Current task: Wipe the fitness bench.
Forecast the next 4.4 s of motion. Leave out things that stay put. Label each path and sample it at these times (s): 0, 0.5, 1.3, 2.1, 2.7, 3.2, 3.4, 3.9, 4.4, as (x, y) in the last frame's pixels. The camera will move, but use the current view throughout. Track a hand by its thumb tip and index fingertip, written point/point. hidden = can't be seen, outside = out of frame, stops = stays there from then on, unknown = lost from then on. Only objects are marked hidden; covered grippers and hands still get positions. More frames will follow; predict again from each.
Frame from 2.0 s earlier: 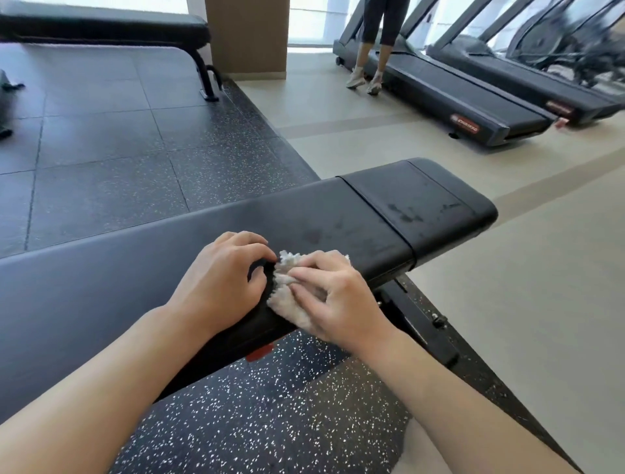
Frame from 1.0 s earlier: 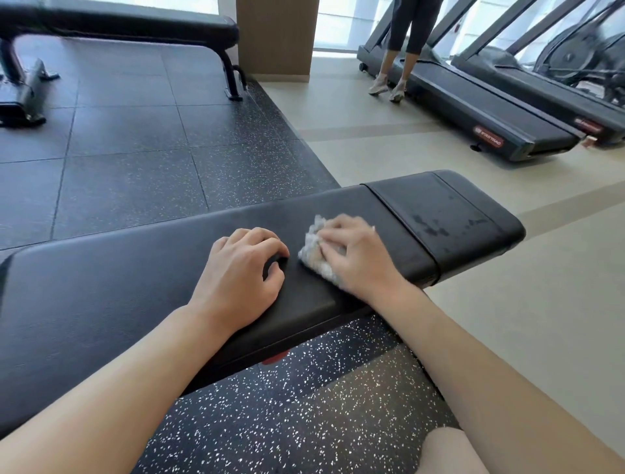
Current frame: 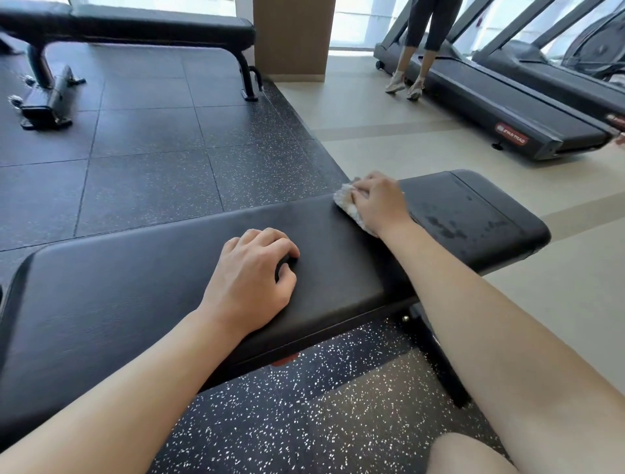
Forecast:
small white cleaning cloth: (353, 203) (362, 257) (398, 237) (352, 205) (413, 266) (385, 218) (423, 265) (357, 197) (362, 231)
right hand: (354, 192)/(349, 191) (366, 252)/(357, 246) (399, 229)/(395, 223) (354, 198)/(349, 196) (419, 264)/(411, 255) (390, 209)/(384, 209) (429, 261)/(422, 254) (363, 192)/(357, 196) (363, 225)/(357, 222)

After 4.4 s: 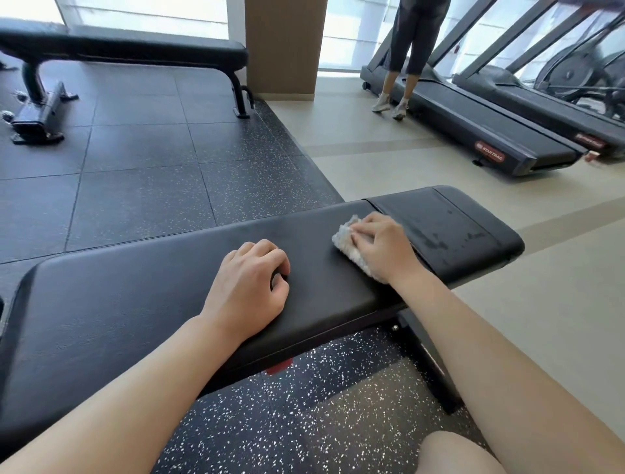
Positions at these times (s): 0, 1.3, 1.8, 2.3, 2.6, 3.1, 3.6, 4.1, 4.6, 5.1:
small white cleaning cloth: (352, 242) (318, 275) (384, 264) (423, 258) (390, 209) (432, 254) (419, 236) (381, 199) (418, 234) (427, 242)
left hand: (274, 279)/(282, 278) (237, 295)/(252, 286) (336, 295)/(346, 287) (381, 260)/(390, 256) (376, 238)/(384, 235) (370, 212)/(379, 210) (367, 210)/(376, 207) (365, 208)/(370, 208) (365, 210)/(371, 208) (369, 213)/(377, 206)
right hand: (353, 237)/(347, 234) (320, 271)/(312, 271) (388, 258)/(382, 260) (428, 252)/(423, 248) (394, 201)/(390, 200) (434, 249)/(429, 243) (419, 233)/(413, 229) (380, 190)/(373, 190) (417, 228)/(409, 227) (424, 239)/(417, 236)

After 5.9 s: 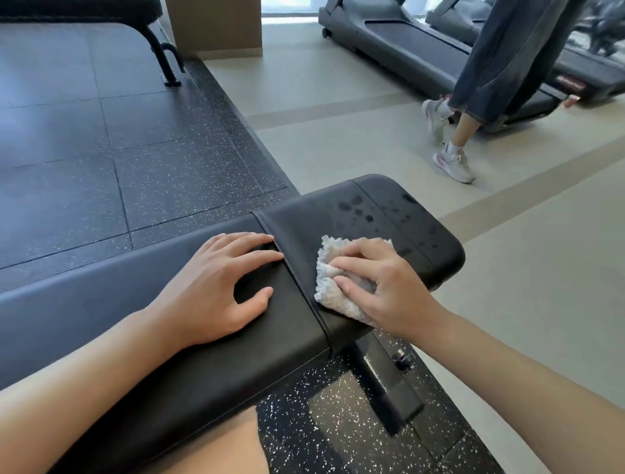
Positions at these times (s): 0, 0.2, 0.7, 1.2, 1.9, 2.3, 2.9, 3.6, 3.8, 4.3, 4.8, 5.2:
small white cleaning cloth: (338, 278) (341, 272) (333, 272) (320, 210) (292, 238) (361, 225) (345, 241) (321, 220) (279, 274) (356, 277) (371, 280) (381, 221)
left hand: (269, 291)/(282, 257) (269, 290)/(283, 257) (272, 288)/(287, 260) (272, 278)/(285, 258) (255, 271)/(268, 263) (257, 273)/(268, 266) (234, 345)/(256, 312) (246, 363)/(268, 335) (247, 363)/(269, 335) (328, 305)/(344, 289) (330, 294)/(343, 283) (328, 295)/(342, 284)
right hand: (336, 277)/(329, 267) (338, 273)/(329, 262) (333, 276)/(326, 258) (325, 203)/(318, 200) (300, 236)/(290, 233) (365, 220)/(357, 212) (346, 235)/(336, 227) (324, 213)/(313, 210) (281, 275)/(271, 274) (360, 275)/(350, 268) (376, 278)/(366, 270) (386, 212)/(374, 210)

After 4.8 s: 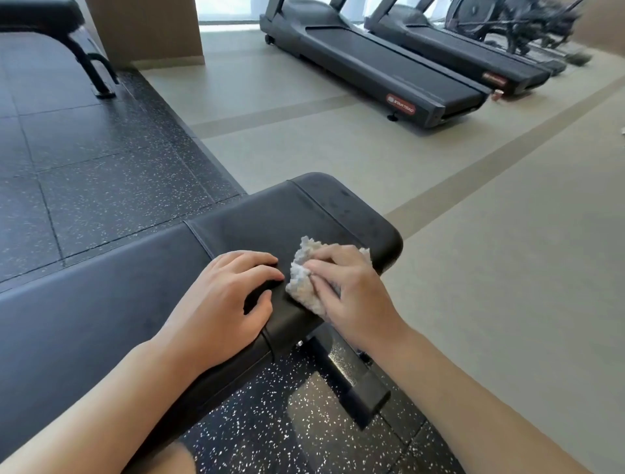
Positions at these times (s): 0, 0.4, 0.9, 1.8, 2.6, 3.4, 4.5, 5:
small white cleaning cloth: (309, 277) (318, 217) (347, 255) (298, 228) (238, 251) (205, 226) (281, 282) (288, 215)
left hand: (267, 296)/(281, 283) (266, 297)/(280, 284) (264, 296)/(279, 286) (243, 272)/(255, 274) (210, 264)/(208, 253) (189, 254)/(192, 250) (212, 267)/(217, 262) (244, 278)/(251, 272)
right hand: (314, 274)/(304, 267) (321, 208)/(311, 207) (353, 252)/(342, 246) (298, 219)/(293, 214) (241, 246)/(234, 243) (204, 215)/(199, 214) (284, 272)/(276, 267) (292, 205)/(285, 202)

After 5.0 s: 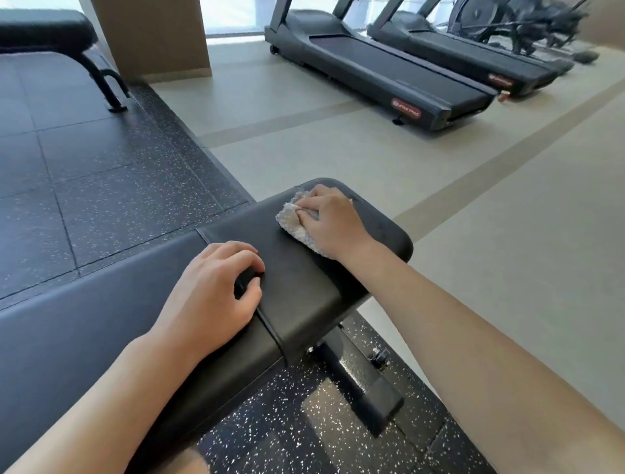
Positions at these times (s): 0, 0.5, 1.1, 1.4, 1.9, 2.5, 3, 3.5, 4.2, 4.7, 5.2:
small white cleaning cloth: (297, 221) (379, 259) (308, 189) (364, 244) (340, 202) (305, 188) (301, 208) (302, 231) (325, 272) (343, 218) (321, 198)
left hand: (255, 284)/(261, 278) (319, 246)/(328, 245) (294, 243)/(303, 239) (296, 240)/(303, 234) (301, 243)/(309, 232) (303, 237)/(310, 231) (285, 231)/(291, 224) (255, 215)/(262, 216) (267, 227)/(276, 230) (304, 249)/(317, 240) (302, 243)/(313, 240)
right hand: (301, 211)/(293, 208) (387, 252)/(377, 246) (310, 179)/(305, 181) (367, 239)/(358, 233) (340, 193)/(334, 190) (306, 175)/(299, 174) (302, 199)/(294, 199) (303, 224)/(293, 221) (328, 265)/(319, 262) (348, 212)/(339, 209) (323, 186)/(318, 183)

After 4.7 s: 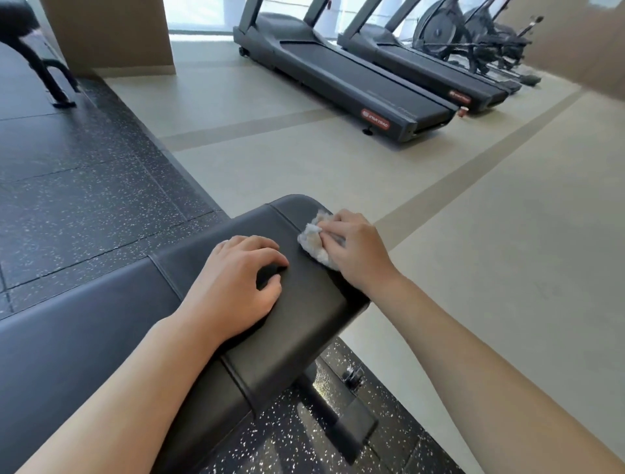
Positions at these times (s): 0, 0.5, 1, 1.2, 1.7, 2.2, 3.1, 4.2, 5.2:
small white cleaning cloth: (317, 240) (294, 216) (303, 277) (304, 276) (332, 74) hidden hidden hidden hidden
left hand: (276, 277)/(290, 267) (273, 271)/(285, 267) (256, 268)/(268, 265) (250, 262)/(261, 261) (135, 116)/(167, 127) unknown
right hand: (323, 234)/(313, 230) (296, 204)/(290, 201) (308, 275)/(302, 263) (312, 268)/(304, 260) (355, 52)/(334, 33) unknown

